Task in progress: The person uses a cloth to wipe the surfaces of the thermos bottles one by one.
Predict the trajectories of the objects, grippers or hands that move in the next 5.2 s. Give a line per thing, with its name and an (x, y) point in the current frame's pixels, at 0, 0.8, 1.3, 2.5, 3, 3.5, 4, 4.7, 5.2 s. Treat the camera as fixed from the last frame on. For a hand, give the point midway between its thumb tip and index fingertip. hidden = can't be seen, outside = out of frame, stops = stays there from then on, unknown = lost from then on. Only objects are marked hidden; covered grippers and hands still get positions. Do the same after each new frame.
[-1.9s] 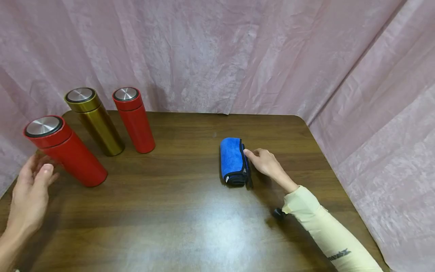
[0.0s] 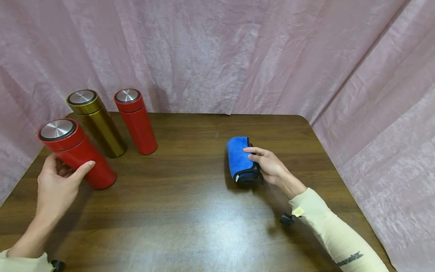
red thermos bottle: (79, 156) (132, 155) (177, 153) (215, 155) stops
folded blue cloth: (242, 160) (267, 155) (280, 151) (281, 155) (271, 150) (254, 141) (257, 149) (241, 147) (238, 130)
left hand: (85, 156) (135, 157) (176, 153) (213, 155) stops
right hand: (243, 152) (268, 148) (280, 145) (283, 148) (274, 139) (258, 130) (255, 138) (235, 137) (232, 120)

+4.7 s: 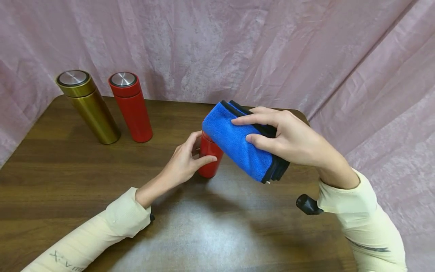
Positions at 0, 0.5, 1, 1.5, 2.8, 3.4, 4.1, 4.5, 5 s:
folded blue cloth: (245, 141) (241, 123) (255, 125) (254, 138) (255, 119) (261, 133) (249, 137) (240, 127) (241, 115)
right hand: (239, 131) (236, 113) (249, 117) (248, 129) (247, 111) (253, 123) (241, 127) (232, 116) (234, 106)

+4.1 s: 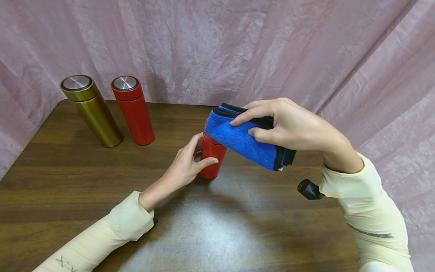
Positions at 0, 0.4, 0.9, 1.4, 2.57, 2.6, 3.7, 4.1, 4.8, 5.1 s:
red thermos bottle: (213, 150) (214, 150) (215, 148) (213, 147) (204, 147) stops
folded blue cloth: (248, 138) (239, 127) (240, 116) (249, 106) (227, 138) (227, 139) (229, 168) (233, 159) (236, 127) (231, 131)
left hand: (212, 147) (212, 146) (213, 146) (210, 147) (202, 147) stops
right hand: (241, 128) (231, 117) (234, 107) (246, 96) (223, 132) (223, 133) (222, 158) (226, 150) (234, 122) (228, 126)

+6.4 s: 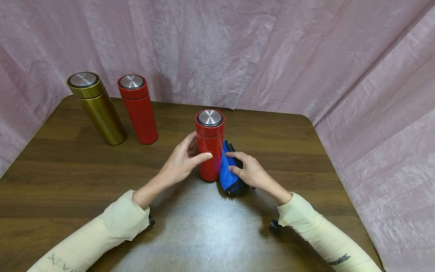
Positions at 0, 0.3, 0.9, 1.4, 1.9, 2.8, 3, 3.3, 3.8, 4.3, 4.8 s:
red thermos bottle: (210, 146) (208, 141) (208, 139) (206, 138) (207, 138) (208, 140) (208, 140) (208, 141) (206, 139) (209, 137) (212, 136)
folded blue cloth: (232, 169) (237, 163) (237, 131) (227, 147) (231, 179) (240, 157) (239, 146) (234, 138) (227, 161) (230, 184) (236, 185)
left hand: (207, 142) (204, 135) (205, 133) (204, 132) (204, 133) (205, 135) (206, 135) (205, 135) (203, 133) (205, 130) (208, 128)
right hand: (225, 160) (233, 155) (236, 128) (223, 145) (225, 175) (233, 150) (234, 141) (230, 134) (224, 159) (225, 179) (232, 182)

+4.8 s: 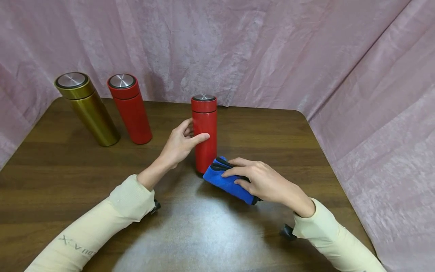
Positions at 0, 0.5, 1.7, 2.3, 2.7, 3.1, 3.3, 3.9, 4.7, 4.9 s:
red thermos bottle: (205, 134) (205, 132) (206, 133) (207, 133) (206, 134) (200, 132) (193, 129) (160, 127) (155, 132) (156, 132)
folded blue cloth: (230, 181) (214, 163) (213, 172) (213, 168) (213, 178) (215, 181) (216, 180) (231, 178) (219, 162) (220, 156)
left hand: (201, 126) (202, 126) (203, 128) (203, 128) (202, 127) (196, 127) (189, 125) (155, 126) (148, 130) (150, 131)
right hand: (226, 179) (213, 163) (212, 171) (213, 167) (212, 177) (212, 180) (214, 179) (229, 173) (219, 154) (220, 149)

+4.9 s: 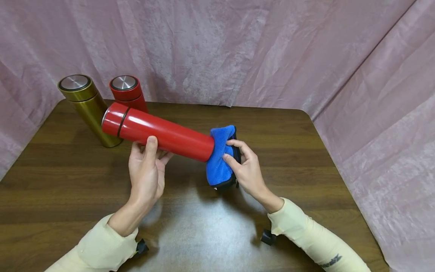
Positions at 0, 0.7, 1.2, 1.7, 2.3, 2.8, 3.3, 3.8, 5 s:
red thermos bottle: (158, 134) (161, 130) (159, 129) (159, 131) (161, 134) (164, 133) (173, 130) (189, 124) (218, 100)
folded blue cloth: (223, 157) (215, 172) (215, 181) (221, 176) (228, 161) (225, 160) (225, 167) (237, 180) (255, 195)
left hand: (152, 132) (154, 129) (151, 128) (152, 132) (155, 134) (156, 133) (166, 130) (182, 122) (216, 97)
right hand: (222, 150) (214, 162) (216, 170) (223, 166) (228, 150) (224, 149) (222, 157) (232, 168) (250, 182)

